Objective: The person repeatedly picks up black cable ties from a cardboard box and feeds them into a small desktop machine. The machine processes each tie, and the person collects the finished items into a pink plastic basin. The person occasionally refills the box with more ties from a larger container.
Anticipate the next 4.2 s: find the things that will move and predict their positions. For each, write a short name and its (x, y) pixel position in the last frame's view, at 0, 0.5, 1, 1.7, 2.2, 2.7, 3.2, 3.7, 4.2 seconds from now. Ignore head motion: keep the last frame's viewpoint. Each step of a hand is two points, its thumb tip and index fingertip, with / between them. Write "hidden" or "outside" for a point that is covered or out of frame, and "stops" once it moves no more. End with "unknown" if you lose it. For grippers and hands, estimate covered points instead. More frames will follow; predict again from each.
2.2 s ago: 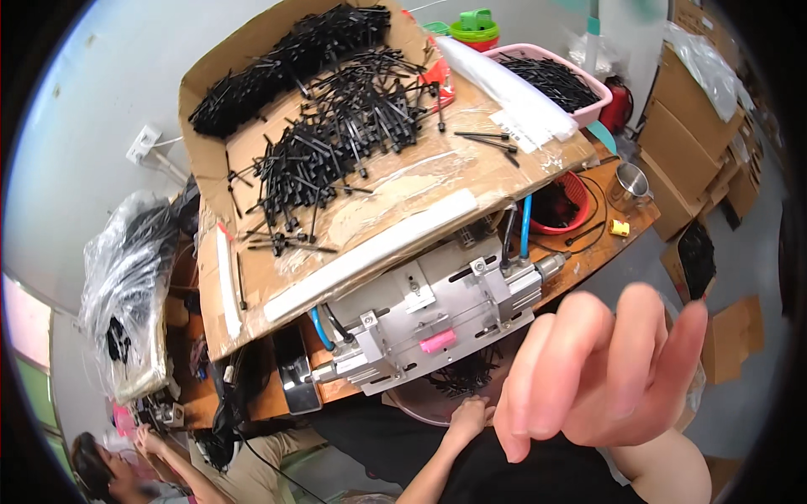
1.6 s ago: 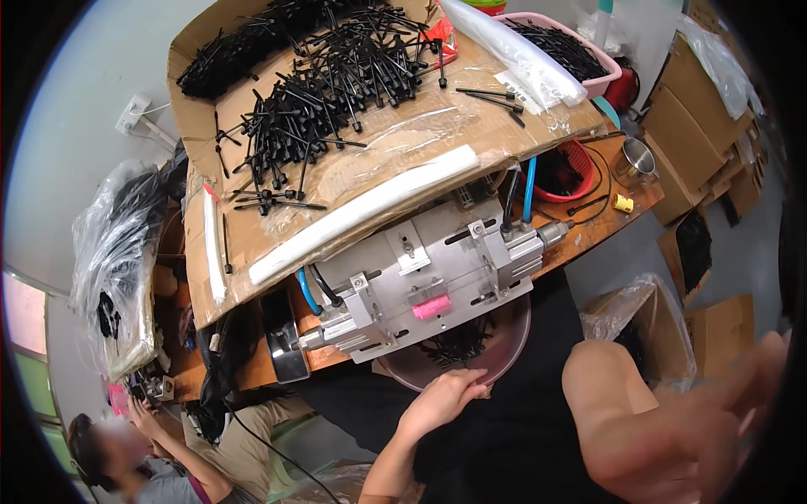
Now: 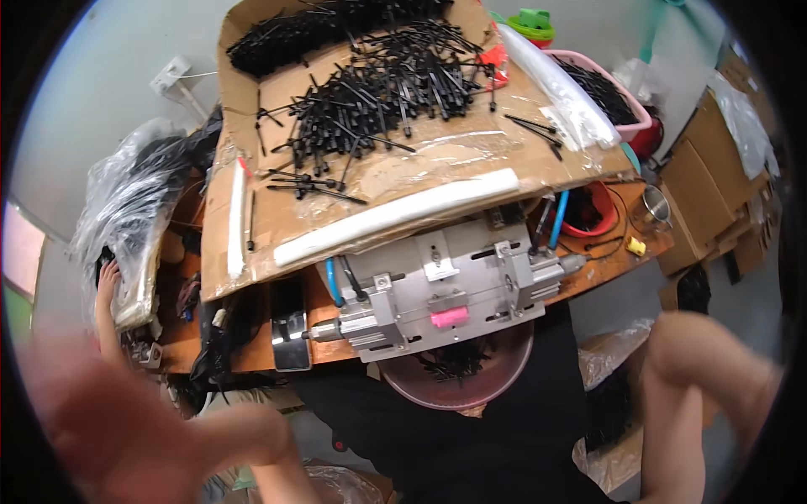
black cable tie: hidden hidden hidden (307, 177) (388, 263) (445, 302) hidden hidden hidden
black cable tie: (396, 145) (396, 145) (396, 145) (389, 140) (542, 133) (577, 199) (448, 310) (447, 340) hidden
small bunch of black cable ties: (536, 131) (536, 131) (536, 131) (536, 131) (536, 131) (536, 131) (536, 131) (536, 131) (562, 104)

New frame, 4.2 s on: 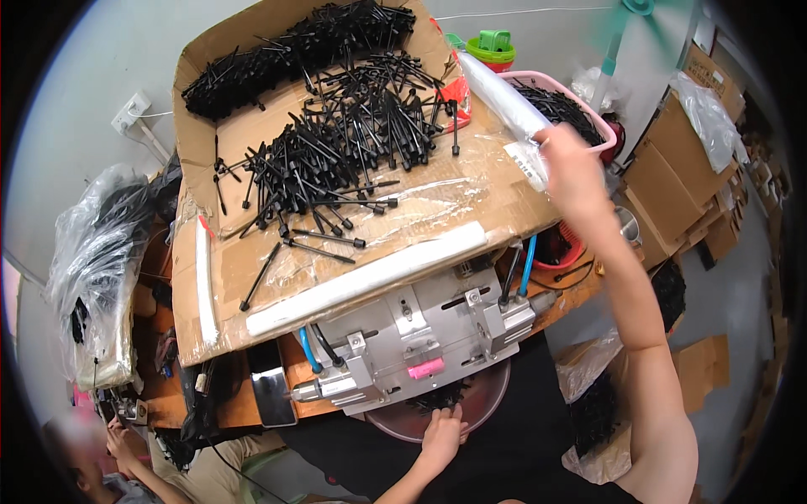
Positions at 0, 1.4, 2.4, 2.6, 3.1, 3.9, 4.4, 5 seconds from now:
black cable tie: (261, 276) (274, 272) (430, 345) (428, 361) hidden hidden hidden hidden
black cable tie: hidden (368, 207) (527, 154) (462, 339) (428, 351) (427, 364) hidden hidden
black cable tie: hidden (375, 245) (375, 245) (375, 245) (392, 226) (383, 348) (431, 346) hidden
black cable tie: hidden hidden (489, 208) (489, 208) (489, 208) (479, 182) (535, 215) (430, 354)
black cable tie: hidden hidden (348, 229) (348, 229) (348, 229) (348, 229) (348, 229) (377, 211)
left hand: (466, 426)/(459, 406) (261, 310)/(264, 287) (449, 394)/(437, 359) (402, 375)/(403, 337) (387, 230)/(385, 215) (403, 398)/(405, 373) (440, 399)/(433, 358) (379, 208)/(374, 196)
right hand: (554, 148)/(548, 134) (389, 208)/(390, 194) (559, 186)/(541, 170) (479, 383)/(473, 350) (446, 399)/(434, 368) (475, 191)/(472, 180) (534, 280)/(533, 257) (443, 401)/(434, 367)

